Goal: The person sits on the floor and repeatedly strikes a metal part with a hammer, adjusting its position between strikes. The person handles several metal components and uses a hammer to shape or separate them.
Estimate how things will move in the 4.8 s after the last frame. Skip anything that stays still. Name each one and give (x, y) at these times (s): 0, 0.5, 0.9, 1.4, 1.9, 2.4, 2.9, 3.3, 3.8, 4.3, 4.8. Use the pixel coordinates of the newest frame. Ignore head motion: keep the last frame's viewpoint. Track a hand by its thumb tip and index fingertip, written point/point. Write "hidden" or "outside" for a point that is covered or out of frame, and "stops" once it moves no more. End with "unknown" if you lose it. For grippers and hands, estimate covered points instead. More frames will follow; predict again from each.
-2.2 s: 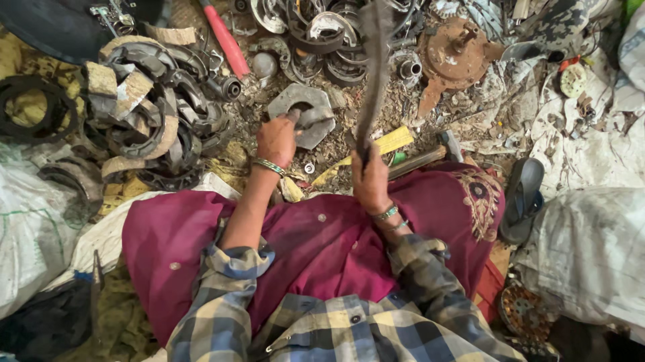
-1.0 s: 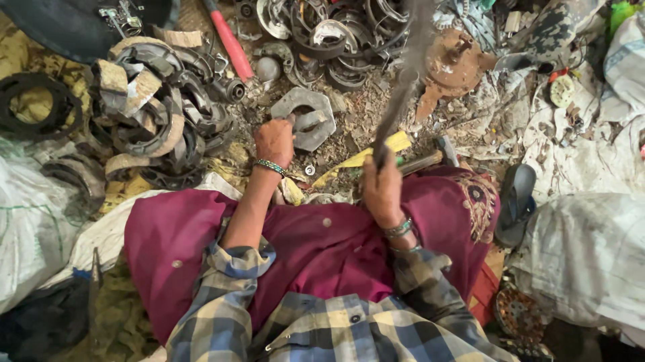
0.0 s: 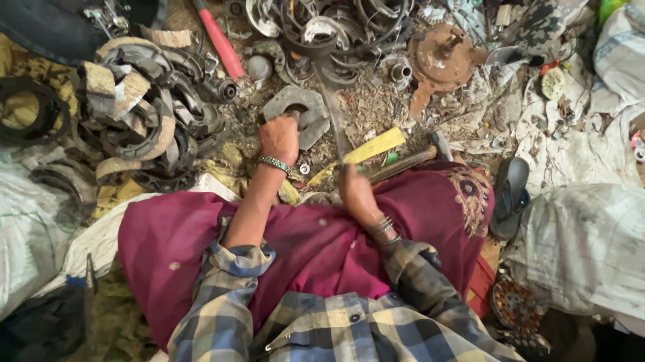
long curved metal blade: (335, 119) (411, 116) (498, 79) (420, 72) (373, 99) (346, 124) (388, 108) (510, 83) (405, 74) (355, 100) (330, 115)
curved metal brake shoe: (300, 119) (300, 121) (301, 121) (300, 120) (301, 122) (303, 120) (303, 123) (304, 121) (305, 121) (301, 119) (308, 129)
left hand: (296, 129)/(291, 131) (294, 123)/(292, 125) (297, 124)/(293, 128) (295, 119)/(291, 129) (286, 126)/(287, 133) (292, 123)/(293, 123) (295, 126)/(295, 123) (296, 135)/(297, 119) (294, 133)/(298, 120) (291, 121)/(292, 114) (301, 124)/(303, 116)
right hand: (344, 179)/(350, 162) (356, 169)/(367, 161) (393, 160)/(397, 150) (383, 150)/(384, 148) (364, 164)/(373, 164) (346, 167)/(356, 164) (357, 157)/(372, 148) (389, 153)/(394, 147) (372, 152)/(376, 147) (352, 164)/(362, 160) (342, 168)/(350, 160)

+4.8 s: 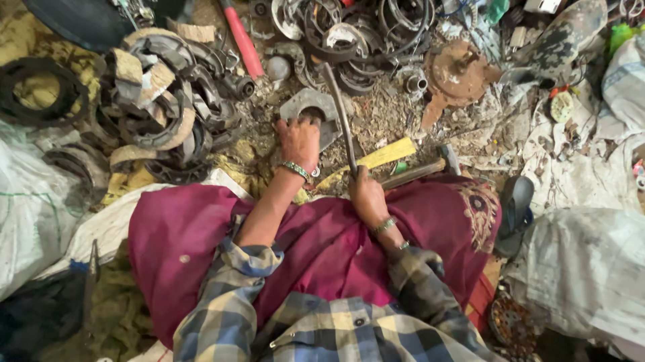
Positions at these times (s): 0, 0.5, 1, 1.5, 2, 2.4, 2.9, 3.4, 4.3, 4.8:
long curved metal blade: (342, 119) (353, 128) (475, 149) (537, 172) (478, 85) (369, 112) (351, 129) (349, 122) (341, 118) (338, 117)
curved metal brake shoe: (319, 131) (321, 126) (320, 127) (320, 125) (320, 127) (314, 124) (307, 123) (309, 124) (291, 129) (291, 139)
left hand: (314, 125)/(316, 117) (311, 130)/(313, 133) (310, 131)/(312, 130) (310, 128)/(312, 126) (308, 131)/(312, 124) (301, 127)/(302, 131) (292, 128)/(290, 139) (294, 128)/(297, 132) (281, 141)/(276, 135) (275, 147)/(277, 146)
right hand: (349, 172)/(358, 165) (360, 168)/(367, 165) (382, 160)/(388, 158) (406, 167)/(410, 159) (400, 153)/(406, 148) (363, 168)/(370, 167) (349, 181)/(360, 176) (350, 176)/(359, 174) (341, 178)/(349, 169) (341, 178)/(348, 168)

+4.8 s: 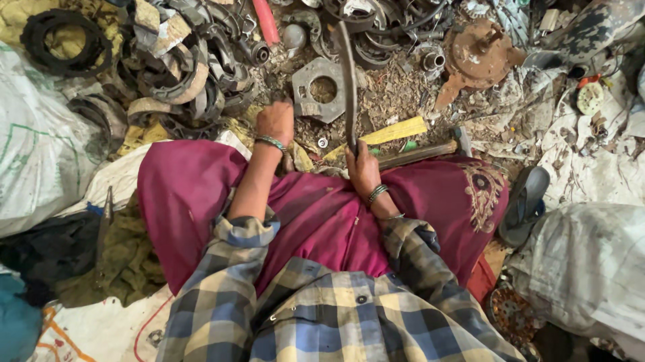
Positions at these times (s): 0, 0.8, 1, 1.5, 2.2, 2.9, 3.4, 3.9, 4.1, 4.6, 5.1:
long curved metal blade: (350, 88) (323, 93) (396, 74) (397, 67) (325, 109) (344, 89) (328, 86) (324, 99) (361, 62) (350, 67) (343, 75)
right hand: (348, 151)/(356, 142) (334, 155)/(343, 150) (345, 152)/(358, 147) (355, 147)/(367, 136) (338, 153)/(346, 145) (347, 155)/(361, 143) (339, 152)/(353, 142) (340, 152)/(350, 139) (354, 145)/(367, 131) (351, 147)/(364, 135) (348, 150)/(360, 138)

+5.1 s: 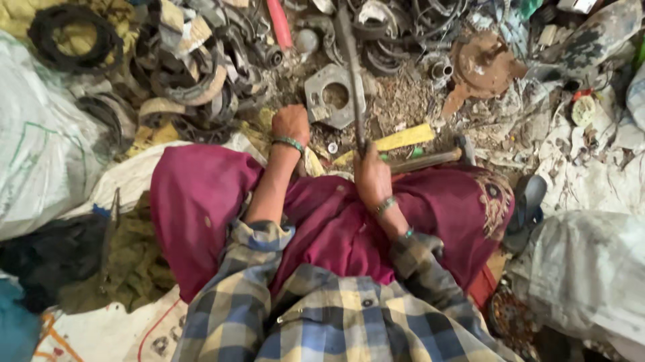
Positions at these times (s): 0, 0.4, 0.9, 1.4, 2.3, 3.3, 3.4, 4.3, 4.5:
long curved metal blade: (354, 82) (332, 106) (328, 103) (326, 106) (356, 101) (324, 101) (334, 99) (332, 85) (317, 97)
right hand: (357, 156)/(368, 145) (347, 158)/(355, 153) (346, 159)/(354, 153) (345, 161)/(353, 152) (353, 157)/(365, 150) (350, 151)/(357, 154) (352, 147)/(360, 145) (348, 144)/(360, 143) (345, 146)/(356, 145)

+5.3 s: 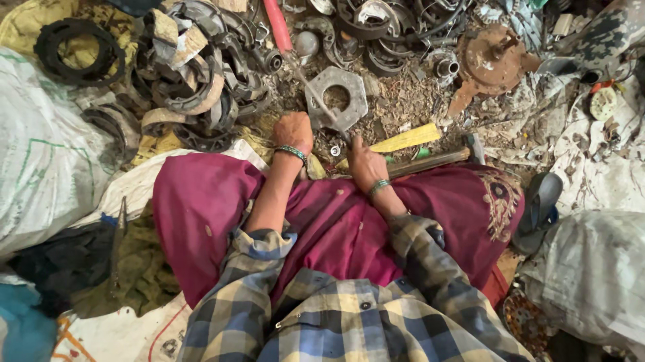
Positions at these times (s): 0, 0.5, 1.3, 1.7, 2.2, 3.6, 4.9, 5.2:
long curved metal blade: (317, 99) (367, 103) (387, 122) (376, 140) (370, 156) (372, 145) (383, 118) (377, 116)
curved metal brake shoe: (316, 122) (312, 117) (306, 115) (299, 119) (299, 119) (299, 119) (298, 93) (281, 88)
left hand: (301, 122)/(301, 127) (313, 132)/(301, 128) (318, 143)/(313, 113) (289, 156)/(286, 127) (299, 169)/(272, 145) (355, 195)/(340, 173) (304, 106)/(303, 107) (286, 81)/(268, 54)
right hand: (349, 150)/(358, 146) (359, 150)/(365, 156) (360, 161)/(373, 160) (353, 178)/(366, 172) (337, 213)/(345, 207) (335, 233)/(337, 226) (354, 160)/(357, 151) (356, 156)/(360, 150)

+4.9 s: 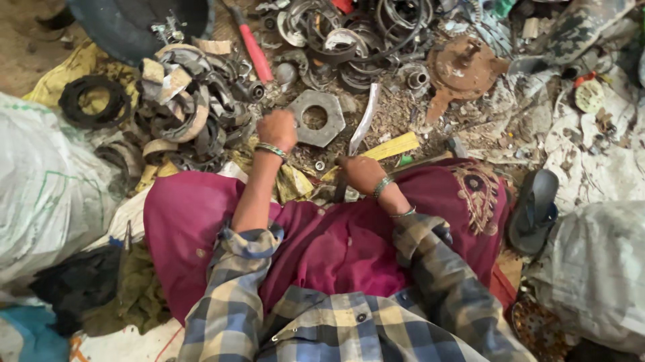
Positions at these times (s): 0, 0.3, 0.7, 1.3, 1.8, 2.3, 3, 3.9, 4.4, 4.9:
long curved metal blade: (361, 131) (359, 130) (362, 126) (363, 126) (366, 126) (326, 93) (354, 105) (438, 78) (403, 70) (362, 76)
curved metal brake shoe: (285, 117) (265, 113) (279, 113) (282, 110) (280, 106) (289, 112) (298, 116) stops
left hand: (287, 127)/(287, 128) (263, 104)/(245, 83) (271, 104)/(267, 101) (271, 99)/(272, 104) (262, 91)/(266, 108) (272, 98)/(272, 120) (281, 100)/(280, 125) stops
right hand: (337, 173)/(340, 164) (343, 170)/(347, 165) (341, 165)/(360, 164) (339, 167)/(357, 161) (347, 156)/(345, 162) (322, 168)/(330, 157) (342, 157)/(349, 153) (355, 150)/(360, 142) (359, 143)/(366, 131) (346, 151)/(357, 141)

